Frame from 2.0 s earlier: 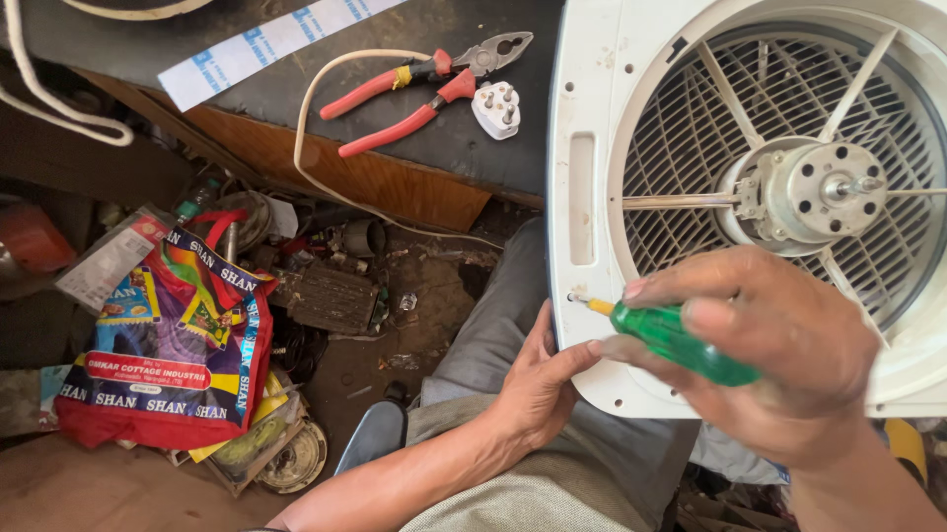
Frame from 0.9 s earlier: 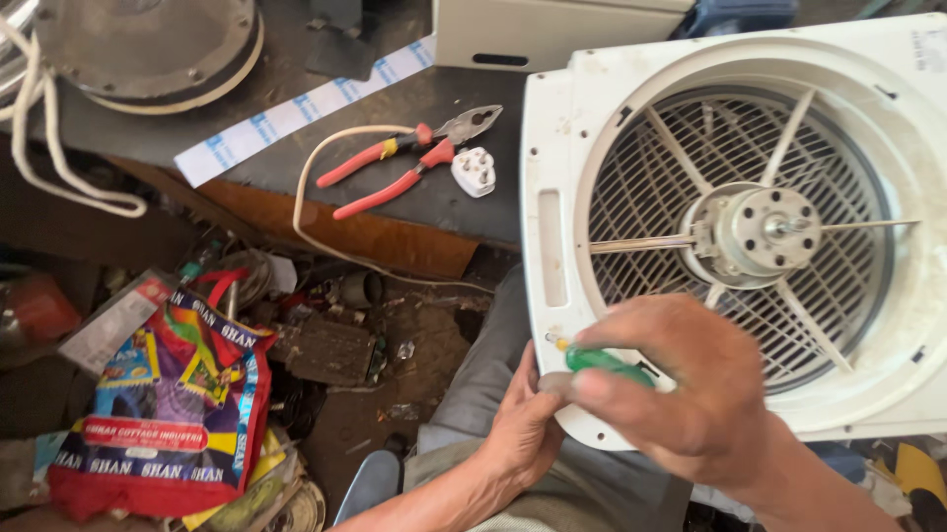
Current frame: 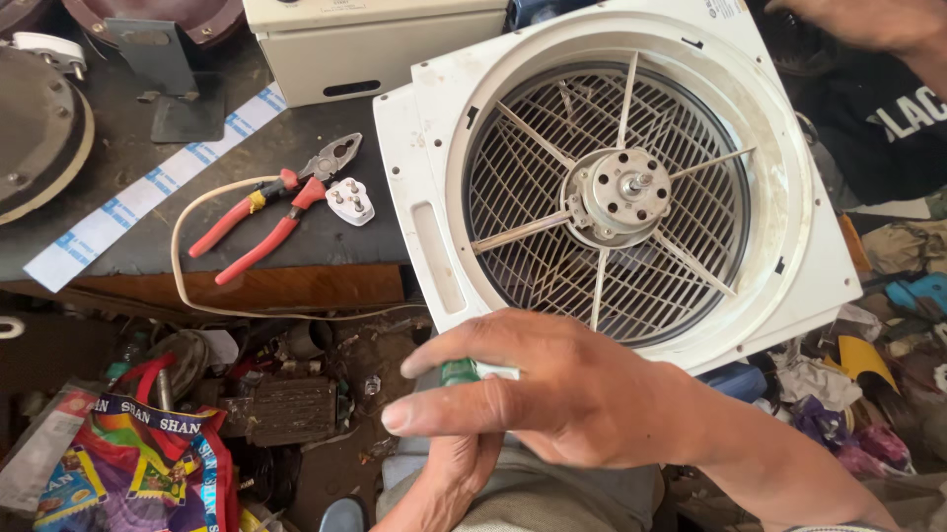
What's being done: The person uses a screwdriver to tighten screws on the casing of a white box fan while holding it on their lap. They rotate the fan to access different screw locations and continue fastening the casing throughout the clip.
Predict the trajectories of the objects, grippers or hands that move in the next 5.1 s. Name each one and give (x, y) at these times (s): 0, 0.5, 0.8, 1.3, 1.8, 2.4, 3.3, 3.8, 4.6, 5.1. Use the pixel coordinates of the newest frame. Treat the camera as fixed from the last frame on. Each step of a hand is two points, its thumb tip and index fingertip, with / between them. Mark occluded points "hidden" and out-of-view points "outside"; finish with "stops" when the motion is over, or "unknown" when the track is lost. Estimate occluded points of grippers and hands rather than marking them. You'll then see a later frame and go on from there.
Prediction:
white box fan: (621, 192) (618, 192) (615, 190) (614, 182) (605, 180) (601, 181) (624, 183) (627, 198) (628, 212) (604, 203)
green-handled screwdriver: (459, 372) (460, 364) (453, 384) (447, 362) (447, 358) (477, 359) (943, 252) (761, 362) (786, 319) (733, 285)
left hand: (480, 371)/(494, 351) (480, 365)/(493, 348) (478, 366)/(500, 346) (470, 369)/(495, 351) (459, 368)/(482, 350) (458, 368)/(478, 350) (518, 397)/(507, 350) (495, 354)/(480, 318) (439, 260)/(430, 220) (431, 257)/(429, 235)
right hand: (457, 415)/(415, 405) (464, 390)/(410, 395) (464, 426)/(415, 425) (451, 440)/(393, 387) (439, 440)/(389, 389) (501, 393)/(473, 394) (891, 260)/(940, 229) (794, 328)/(775, 305) (799, 291)/(796, 275) unknown

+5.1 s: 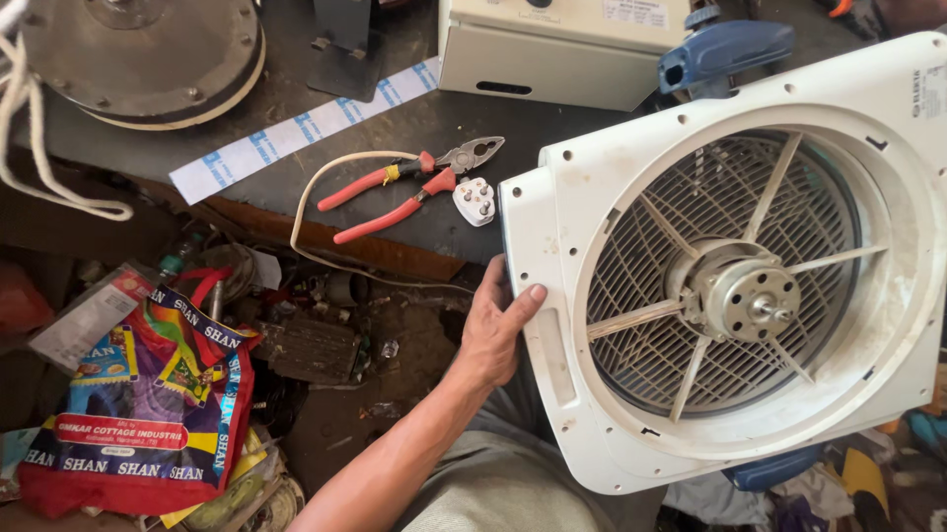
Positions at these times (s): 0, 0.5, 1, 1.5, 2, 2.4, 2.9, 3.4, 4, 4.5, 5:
green-handled screwdriver: (844, 419) (828, 359) (638, 326) (564, 317) (563, 319) (559, 311) (578, 293) (612, 277) (587, 288) (590, 292) (593, 298)

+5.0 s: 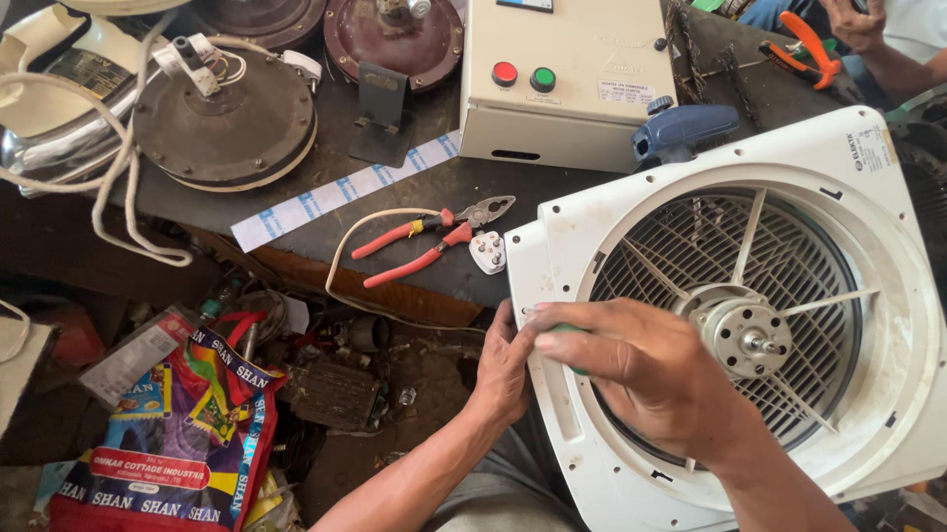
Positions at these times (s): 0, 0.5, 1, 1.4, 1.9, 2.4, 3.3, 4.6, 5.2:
white box fan: (738, 334) (725, 329) (732, 329) (725, 323) (719, 324) (697, 321) (686, 331) (739, 346) (745, 327)
green-handled screwdriver: (564, 331) (668, 308) (554, 253) (531, 258) (524, 256) (554, 284) (770, 368) outside (916, 378)
left hand: (536, 321)/(536, 298) (541, 325)/(537, 300) (543, 327)/(534, 296) (543, 325)/(534, 295) (542, 323)/(531, 293) (560, 327)/(500, 264) (548, 314)/(485, 256) (550, 314)/(516, 273) (602, 241)/(552, 186)
right hand: (564, 358)/(555, 332) (641, 325)/(714, 283) (545, 273)/(564, 226) (520, 282)/(500, 259) (519, 274)/(525, 217) (566, 294)/(575, 251) (660, 361)/(675, 304) outside/(943, 438) (916, 338)/(880, 329)

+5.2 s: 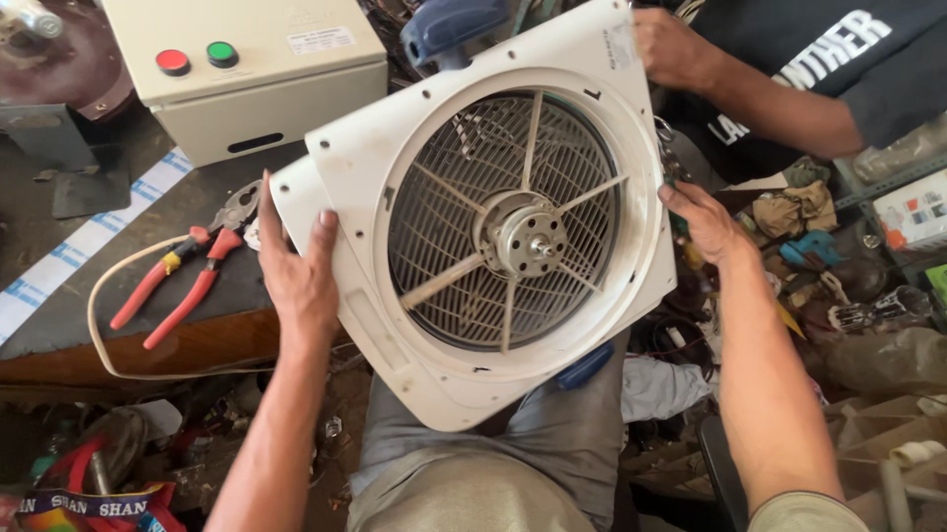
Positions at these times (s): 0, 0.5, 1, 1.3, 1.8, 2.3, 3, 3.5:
white box fan: (522, 238) (486, 244) (417, 269) (437, 272) (421, 263) (365, 262) (349, 276) (411, 339)
green-handled screwdriver: (679, 222) (642, 270) (543, 412) (487, 460) (404, 481) hidden hidden (664, 306)
left hand: (331, 214)/(270, 179) (337, 71)/(329, 73) unknown
right hand: (662, 190)/(648, 192) (634, 274)/(623, 263) (518, 419)/(514, 427) (478, 483)/(468, 451) (399, 505)/(376, 448) (379, 488)/(361, 437) (507, 411)/(515, 381) (629, 312)/(643, 229)

